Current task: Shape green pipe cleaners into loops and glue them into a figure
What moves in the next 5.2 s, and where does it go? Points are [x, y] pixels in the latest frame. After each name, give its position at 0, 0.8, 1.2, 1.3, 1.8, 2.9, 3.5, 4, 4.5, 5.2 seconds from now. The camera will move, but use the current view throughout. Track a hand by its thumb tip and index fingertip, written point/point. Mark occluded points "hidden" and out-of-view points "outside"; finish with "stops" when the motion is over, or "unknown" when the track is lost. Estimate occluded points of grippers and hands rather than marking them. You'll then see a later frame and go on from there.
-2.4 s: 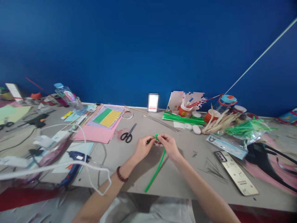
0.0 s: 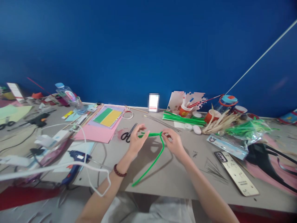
knotted bunch of green pipe cleaners: [161, 134] [158, 140] [158, 139] [158, 140] [159, 141] [157, 140] [159, 135] [160, 138] [156, 138] [157, 140]
left hand: [148, 132]/[145, 126] [155, 139]/[155, 138] [156, 139]/[155, 139] [155, 139]/[155, 139] [156, 140]/[156, 141] [156, 139]/[154, 141] [154, 140]/[157, 136] [150, 136]/[157, 141] [156, 139]/[156, 140] [156, 141]/[157, 146]
right hand: [163, 135]/[161, 136] [159, 141]/[157, 140] [159, 140]/[158, 140] [159, 141]/[158, 141] [159, 142]/[156, 142] [158, 140]/[157, 141] [162, 136]/[161, 134] [162, 137]/[163, 135] [159, 138]/[160, 136] [159, 139]/[158, 140]

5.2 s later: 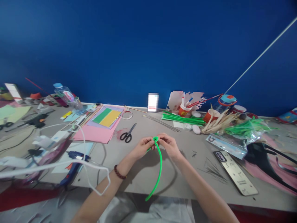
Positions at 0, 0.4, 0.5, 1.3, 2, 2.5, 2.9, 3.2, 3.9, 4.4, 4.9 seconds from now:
left hand: [155, 141]/[156, 146] [154, 140]/[156, 142] [154, 140]/[156, 141] [153, 140]/[155, 139] [155, 141]/[156, 141] [153, 140]/[156, 140] [154, 142]/[157, 143] [154, 142]/[157, 143] [153, 140]/[156, 139] stops

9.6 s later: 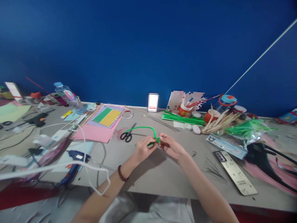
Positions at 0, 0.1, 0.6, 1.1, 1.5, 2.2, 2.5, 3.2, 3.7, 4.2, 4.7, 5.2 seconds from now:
knotted bunch of green pipe cleaners: [157, 140] [157, 140] [156, 142] [156, 139] [156, 138] [155, 132] stops
left hand: [155, 143]/[157, 143] [154, 143]/[156, 143] [155, 146]/[156, 146] [154, 144]/[156, 142] [154, 142]/[154, 140] [154, 136]/[155, 137] [153, 134]/[153, 140] [152, 136]/[153, 140] [152, 136]/[154, 138] [152, 136]/[154, 137] [152, 137]/[154, 140] [152, 136]/[153, 141]
right hand: [160, 138]/[160, 137] [160, 138]/[160, 137] [158, 139]/[159, 139] [160, 138]/[160, 137] [160, 137]/[159, 133] [158, 141]/[160, 127] [155, 144]/[156, 130] [157, 147]/[156, 132] [160, 139]/[167, 124] [158, 142]/[159, 131] [155, 145]/[157, 131] [156, 143]/[158, 128]

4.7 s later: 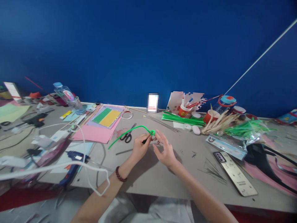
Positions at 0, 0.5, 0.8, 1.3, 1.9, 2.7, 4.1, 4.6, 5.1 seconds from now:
knotted bunch of green pipe cleaners: [153, 133] [152, 133] [152, 134] [152, 133] [156, 137] stops
right hand: [155, 145]/[157, 131] [155, 144]/[157, 129] [154, 148]/[156, 131] [155, 145]/[162, 126] [158, 139]/[160, 130] [159, 140]/[159, 131] [160, 138]/[158, 136] [158, 139]/[157, 139] [159, 139]/[157, 140]

